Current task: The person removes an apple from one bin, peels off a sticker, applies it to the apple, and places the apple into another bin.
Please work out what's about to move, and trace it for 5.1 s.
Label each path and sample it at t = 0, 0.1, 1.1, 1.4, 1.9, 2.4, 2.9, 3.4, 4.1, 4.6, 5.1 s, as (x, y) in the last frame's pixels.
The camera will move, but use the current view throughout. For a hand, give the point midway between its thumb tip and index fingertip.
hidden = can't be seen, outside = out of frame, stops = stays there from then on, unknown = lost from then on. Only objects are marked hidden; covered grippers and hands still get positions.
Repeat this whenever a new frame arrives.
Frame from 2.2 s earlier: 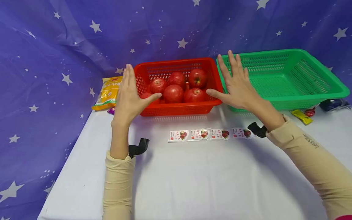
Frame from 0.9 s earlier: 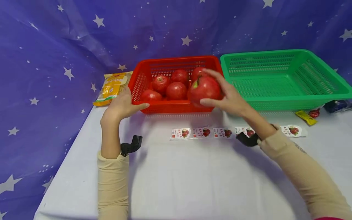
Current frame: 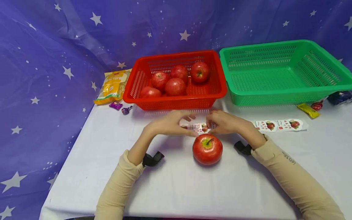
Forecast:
red apple: (207, 149) (207, 149) (207, 149) (207, 149) (207, 149) (207, 149) (207, 149) (207, 149) (207, 149) (212, 150) (205, 135)
white sticker strip: (257, 126) (257, 126) (243, 118) (246, 117) (241, 117) (236, 109) (236, 109) (236, 109) (239, 106) (224, 107) (224, 107)
apple label sticker: (180, 130) (180, 130) (181, 133) (181, 131) (190, 122) (193, 123) (193, 124) (193, 125) (199, 127) (219, 123) (214, 135)
apple label sticker: (200, 128) (200, 128) (200, 126) (201, 128) hidden hidden hidden hidden (186, 109) stops
right hand: (210, 131) (210, 132) (199, 124) (206, 125) (198, 117) (197, 114) (196, 115) (195, 117) (202, 123) (220, 121) (213, 136)

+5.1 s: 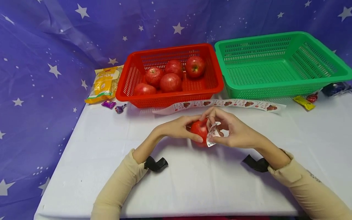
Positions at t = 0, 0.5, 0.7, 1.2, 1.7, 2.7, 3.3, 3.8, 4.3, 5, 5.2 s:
red apple: (202, 133) (203, 132) (203, 132) (208, 134) (210, 139) (212, 141) (229, 99) (240, 71) (238, 71) (231, 63) (234, 65)
apple label sticker: (213, 133) (211, 132) (211, 132) (212, 139) (212, 140) (214, 144) (229, 102) (238, 76) (245, 73) (241, 68) (240, 67)
left hand: (206, 131) (205, 129) (206, 129) (213, 139) (214, 142) (217, 119) (235, 76) unknown
right hand: (212, 134) (210, 130) (209, 130) (200, 124) (201, 124) (207, 141) unknown

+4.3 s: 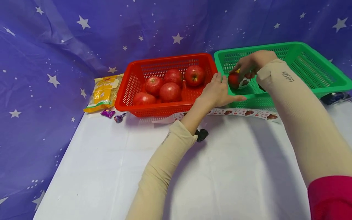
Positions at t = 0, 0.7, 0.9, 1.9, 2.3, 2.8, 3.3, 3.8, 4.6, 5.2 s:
red apple: (238, 79) (231, 72) (233, 73) stops
red apple: (195, 76) (195, 76) (195, 76) (189, 87) (181, 80) (197, 155) (199, 155) (209, 156) stops
white sticker strip: (219, 112) (219, 112) (219, 112) (219, 112) (219, 112) (219, 112) (216, 114) (219, 126) (217, 123) (204, 110)
apple label sticker: (244, 82) (240, 77) stops
apple label sticker: (182, 115) (182, 115) (182, 115) (182, 115) (182, 115) (182, 115) (182, 115) (193, 127) (196, 127) (198, 120)
apple label sticker: (202, 113) (202, 113) (202, 113) (202, 113) (202, 113) (202, 113) (202, 113) (214, 124) hidden hidden
right hand: (235, 76) (227, 69) unknown

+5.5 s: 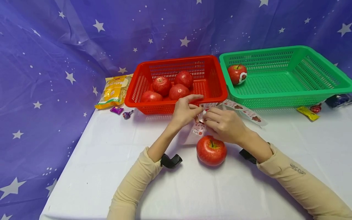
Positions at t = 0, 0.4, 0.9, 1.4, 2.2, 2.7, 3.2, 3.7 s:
red apple: (211, 150) (211, 150) (211, 150) (216, 142) (206, 131) (207, 131) (207, 131) (210, 135)
white sticker strip: (211, 106) (205, 111) stops
apple label sticker: (200, 124) (205, 125) (213, 119) (218, 118) (210, 129) (209, 130) (209, 130) (210, 135)
left hand: (203, 103) (198, 109) (198, 123) (217, 144) (206, 134) (207, 134) (208, 136) (211, 138)
right hand: (203, 125) (212, 134) (220, 113) (220, 114) (209, 126) (200, 125) (198, 127) (201, 121)

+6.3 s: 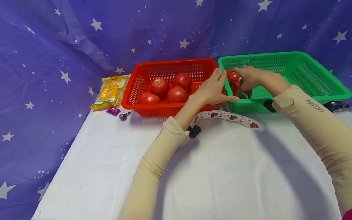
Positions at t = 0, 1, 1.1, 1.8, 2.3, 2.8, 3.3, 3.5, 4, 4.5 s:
red apple: (177, 95) (173, 98) (172, 97) (168, 90) (198, 141) (204, 147) (209, 148) (215, 147) stops
white sticker strip: (209, 114) (209, 114) (209, 114) (209, 114) (209, 114) (209, 114) (209, 114) (204, 116) (203, 118) (204, 127)
apple label sticker: (210, 114) (210, 114) (210, 114) (210, 114) (210, 114) (210, 114) (210, 114) (210, 115) (205, 118) (205, 127)
left hand: (229, 83) (141, 96) (140, 96) (136, 92) (136, 92) (158, 104) (204, 151) (210, 149) (194, 125) (208, 126)

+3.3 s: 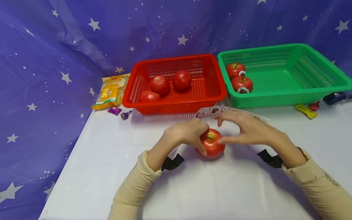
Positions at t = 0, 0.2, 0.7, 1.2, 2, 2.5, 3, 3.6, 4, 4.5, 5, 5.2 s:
red apple: (211, 144) (217, 143) (215, 143) (215, 143) (215, 143) (215, 143) (215, 143) (217, 144) (210, 132) (209, 134) (211, 133) (214, 133)
white sticker strip: (201, 112) (204, 112) (204, 114) (205, 123) (205, 124) (199, 121) (202, 112) (199, 114) stops
apple label sticker: (210, 111) (211, 111) (205, 114) (205, 123) (209, 121) (206, 118) (223, 113) (236, 128) (223, 135) (218, 137) stops
left hand: (205, 147) (212, 144) (194, 122) (208, 122) (211, 119) (206, 120) (200, 116) (221, 147) (216, 130) (213, 129) (219, 133) (219, 137)
right hand: (217, 134) (216, 115) (215, 117) (209, 119) (211, 116) (209, 120) (223, 111) (234, 125) (224, 130) (215, 134) (215, 134) (212, 130)

